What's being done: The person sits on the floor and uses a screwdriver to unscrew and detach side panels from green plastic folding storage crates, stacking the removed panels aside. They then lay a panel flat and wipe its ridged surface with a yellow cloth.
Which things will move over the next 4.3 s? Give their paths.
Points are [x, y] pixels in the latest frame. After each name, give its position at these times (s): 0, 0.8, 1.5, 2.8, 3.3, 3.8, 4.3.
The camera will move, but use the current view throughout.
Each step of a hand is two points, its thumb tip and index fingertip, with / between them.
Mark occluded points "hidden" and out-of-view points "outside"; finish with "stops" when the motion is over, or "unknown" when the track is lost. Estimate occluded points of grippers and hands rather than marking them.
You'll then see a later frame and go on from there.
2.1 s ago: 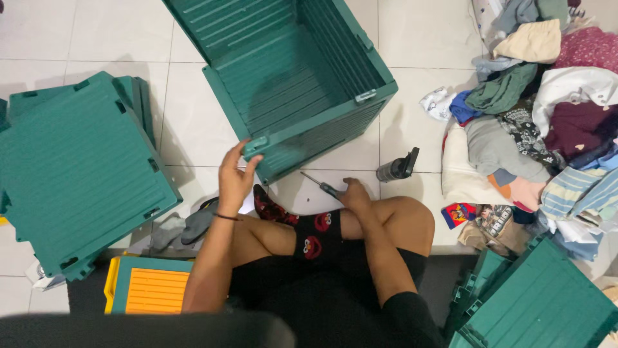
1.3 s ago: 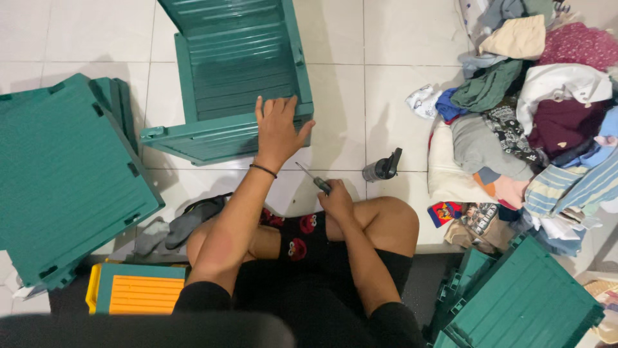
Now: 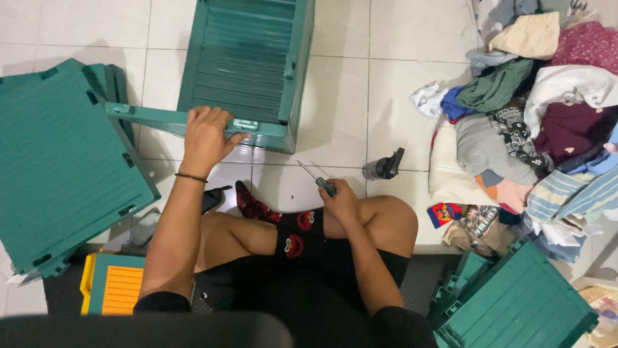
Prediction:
screwdriver: [320, 181] [306, 192] [284, 200] [263, 191] [261, 184] [258, 168] [263, 170]
green crate side panel: [203, 128] [240, 140] [296, 139] [297, 126] [296, 125] [292, 110] [292, 112]
green crate back panel: [298, 60] [311, 63] [328, 73] [327, 75] [326, 69] [318, 33] [319, 36]
green crate base panel: [241, 63] [243, 93] [243, 97] [236, 95] [235, 91] [225, 58] [226, 61]
left hand: [249, 137]/[232, 120] [186, 150]/[126, 128] [242, 170]/[233, 165] [235, 160]/[228, 158] [237, 172]/[226, 161] [235, 154]/[229, 136] [242, 152]/[231, 144]
right hand: [320, 187]/[328, 181] [304, 198]/[315, 192] [284, 207]/[292, 198] [266, 190]/[264, 202] [261, 181]/[266, 184] [256, 168]/[259, 178] [262, 171]/[266, 170]

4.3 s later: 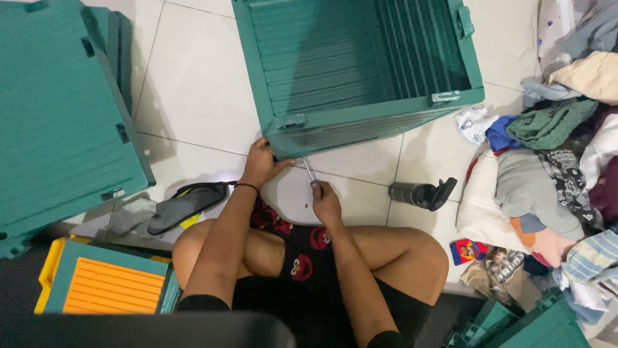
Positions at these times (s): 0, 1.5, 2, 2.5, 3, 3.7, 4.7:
screwdriver: [313, 179] [350, 164] [375, 152] [365, 147] [366, 150] [369, 165] [349, 185]
green crate side panel: [365, 124] [376, 123] [363, 120] [354, 116] [345, 116] [339, 131] [332, 140]
green crate back panel: [430, 48] [434, 43] [441, 40] [430, 50] [422, 49] [429, 5] outside
green crate base panel: [314, 56] [312, 60] [319, 52] [310, 52] [306, 49] [311, 51] [303, 40]
left hand: [300, 158]/[288, 146] [304, 160]/[295, 144] [310, 148]/[304, 135] [303, 139]/[294, 127] [296, 137]/[288, 124] [293, 154]/[283, 139] [248, 169]/[231, 148]
right hand: [313, 180]/[314, 179] [346, 161]/[348, 160] [374, 143]/[373, 147] [364, 136]/[363, 143] [365, 142]/[366, 146] [366, 157]/[361, 163] [345, 173]/[343, 173]

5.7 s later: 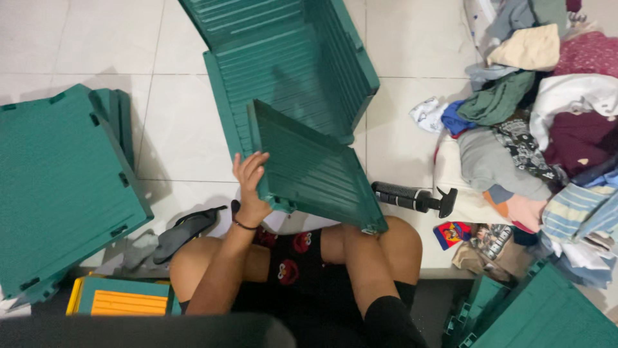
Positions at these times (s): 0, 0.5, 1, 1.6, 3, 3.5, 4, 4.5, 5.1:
screwdriver: hidden hidden [314, 182] [298, 180] [308, 172] [322, 166] [305, 178] [296, 174] [293, 164]
green crate side panel: [314, 169] [320, 197] [220, 168] [65, 196] [47, 197] stops
green crate back panel: [340, 58] [340, 58] [340, 58] [340, 58] [340, 58] [297, 66] [285, 77] [284, 74] [270, 76]
green crate base panel: [270, 82] [270, 82] [270, 82] [270, 82] [271, 90] [253, 98] [240, 102] [237, 104] [235, 109]
left hand: [282, 183]/[262, 163] [262, 227]/[257, 227] [93, 288]/[73, 301] outside [236, 179]/[236, 161] [200, 160]/[202, 152] [258, 181]/[257, 158] [254, 171]/[256, 153] [258, 168]/[260, 157]
right hand: [327, 159]/[331, 152] [332, 182]/[335, 177] [308, 183]/[313, 182] [293, 183]/[299, 181] [305, 171]/[309, 175] [318, 165]/[321, 169] [303, 182]/[307, 184] [295, 178]/[298, 184] [289, 162]/[290, 168]

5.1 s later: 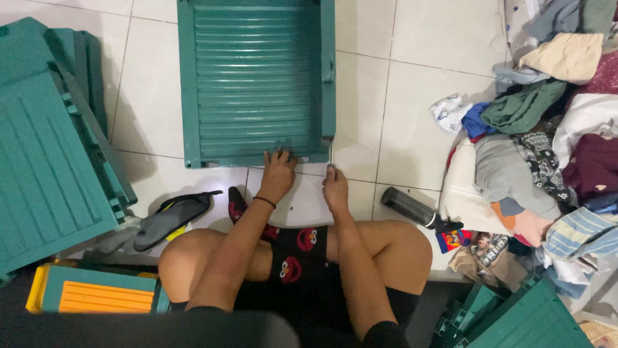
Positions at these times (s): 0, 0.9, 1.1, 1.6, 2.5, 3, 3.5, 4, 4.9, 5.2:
screwdriver: [330, 166] [325, 191] [332, 187] [335, 181] [335, 171] [323, 167] [323, 156] [314, 148] [319, 153] [310, 144]
green crate back panel: [326, 72] [329, 79] [322, 82] [317, 84] [301, 83] [296, 82] [304, 78] [293, 78] [276, 86] [258, 99]
green crate side panel: hidden hidden [266, 1] outside outside outside outside outside outside outside
green crate base panel: [253, 85] [259, 88] [263, 90] [252, 93] [239, 90] [228, 84] [239, 87] [222, 84] [208, 60] [207, 51]
left hand: [295, 168]/[298, 156] [325, 157]/[319, 156] [329, 160]/[322, 160] [321, 169]/[319, 166] [318, 180]/[304, 169] [311, 174]/[291, 158] [311, 171]/[294, 167] [301, 165]/[287, 165] [260, 174]/[255, 159] [236, 181]/[231, 163]
right hand: [328, 165]/[326, 169] [325, 196]/[327, 193] [332, 192]/[334, 190] [334, 184]/[337, 181] [337, 175]/[337, 171] [326, 170]/[324, 167] [323, 158]/[322, 154] [312, 149]/[315, 149] [320, 157]/[323, 154] [310, 147]/[311, 146]

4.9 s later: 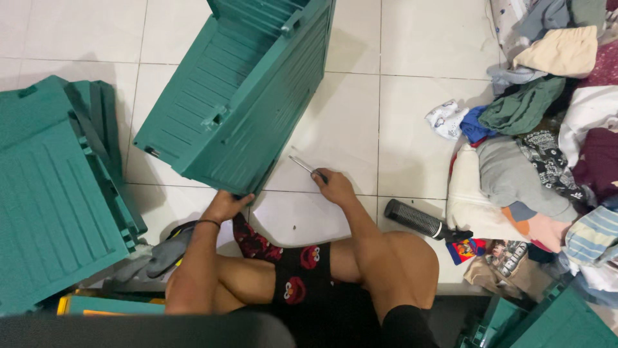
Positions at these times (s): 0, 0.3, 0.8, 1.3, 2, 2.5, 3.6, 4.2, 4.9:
screwdriver: [312, 171] [302, 163] [294, 140] [288, 133] [333, 187] [334, 209] [314, 199] [323, 181] [345, 173]
green crate back panel: [270, 111] [255, 125] [264, 122] [265, 119] [238, 136] [53, 186] [38, 217] stops
green crate side panel: [261, 15] [276, 15] [262, 12] [250, 15] [267, 41] [267, 41] [267, 41] [262, 33] [271, 42]
green crate base panel: [198, 97] [197, 89] [188, 92] [179, 93] [189, 141] [189, 141] [189, 141] [194, 115] [201, 124]
left hand: [255, 195]/[251, 182] [234, 204]/[229, 187] [227, 200]/[223, 185] [219, 194]/[213, 183] [187, 223]/[175, 209] [43, 305]/[33, 292] [151, 235]/[111, 230] [242, 171]/[246, 151] [252, 184]/[255, 170]
right hand: [313, 175]/[317, 172] [301, 167]/[304, 165] [289, 137]/[295, 137] [285, 131]/[293, 137] [334, 191]/[337, 195] [332, 211]/[341, 209] [313, 202]/[321, 202] [322, 185]/[328, 185] [344, 176]/[341, 179]

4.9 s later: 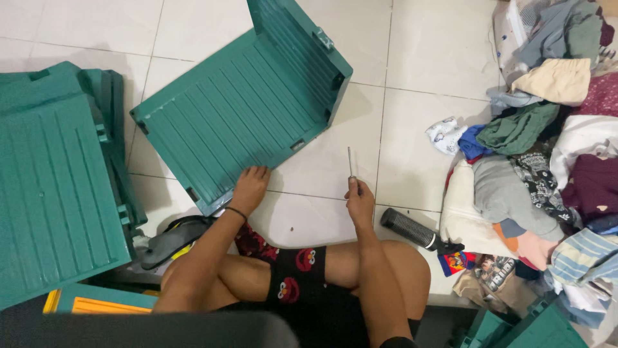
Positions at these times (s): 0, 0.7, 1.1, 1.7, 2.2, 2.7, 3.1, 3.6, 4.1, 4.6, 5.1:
screwdriver: [352, 176] [363, 168] [368, 174] [331, 219] [325, 207] [307, 186] [292, 184] [292, 167] [291, 106] [277, 93] [289, 147]
green crate side panel: [301, 53] [311, 35] [321, 70] [286, 138] [290, 131] [283, 115] [266, 116] [244, 108] [245, 104] [202, 107] [160, 118]
green crate base panel: [227, 121] [240, 112] [241, 133] [202, 156] [206, 151] [201, 138] [172, 124] stops
left hand: [266, 180]/[270, 167] [356, 99]/[344, 101] [353, 148]/[336, 151] [305, 196]/[301, 191] [307, 202]/[299, 196] [297, 207]/[267, 171] [290, 200]/[270, 182] [265, 192]/[261, 188] [266, 188]/[261, 183] [252, 182]/[247, 176] [227, 181]/[218, 169]
right hand: [352, 179]/[348, 182] [365, 171]/[359, 174] [369, 178]/[364, 179] [333, 223]/[337, 220] [326, 210]/[327, 208] [300, 186]/[304, 183] [290, 185]/[299, 186] [293, 167]/[296, 169] [282, 104]/[288, 106] [271, 92]/[284, 99] [287, 147]/[292, 150]

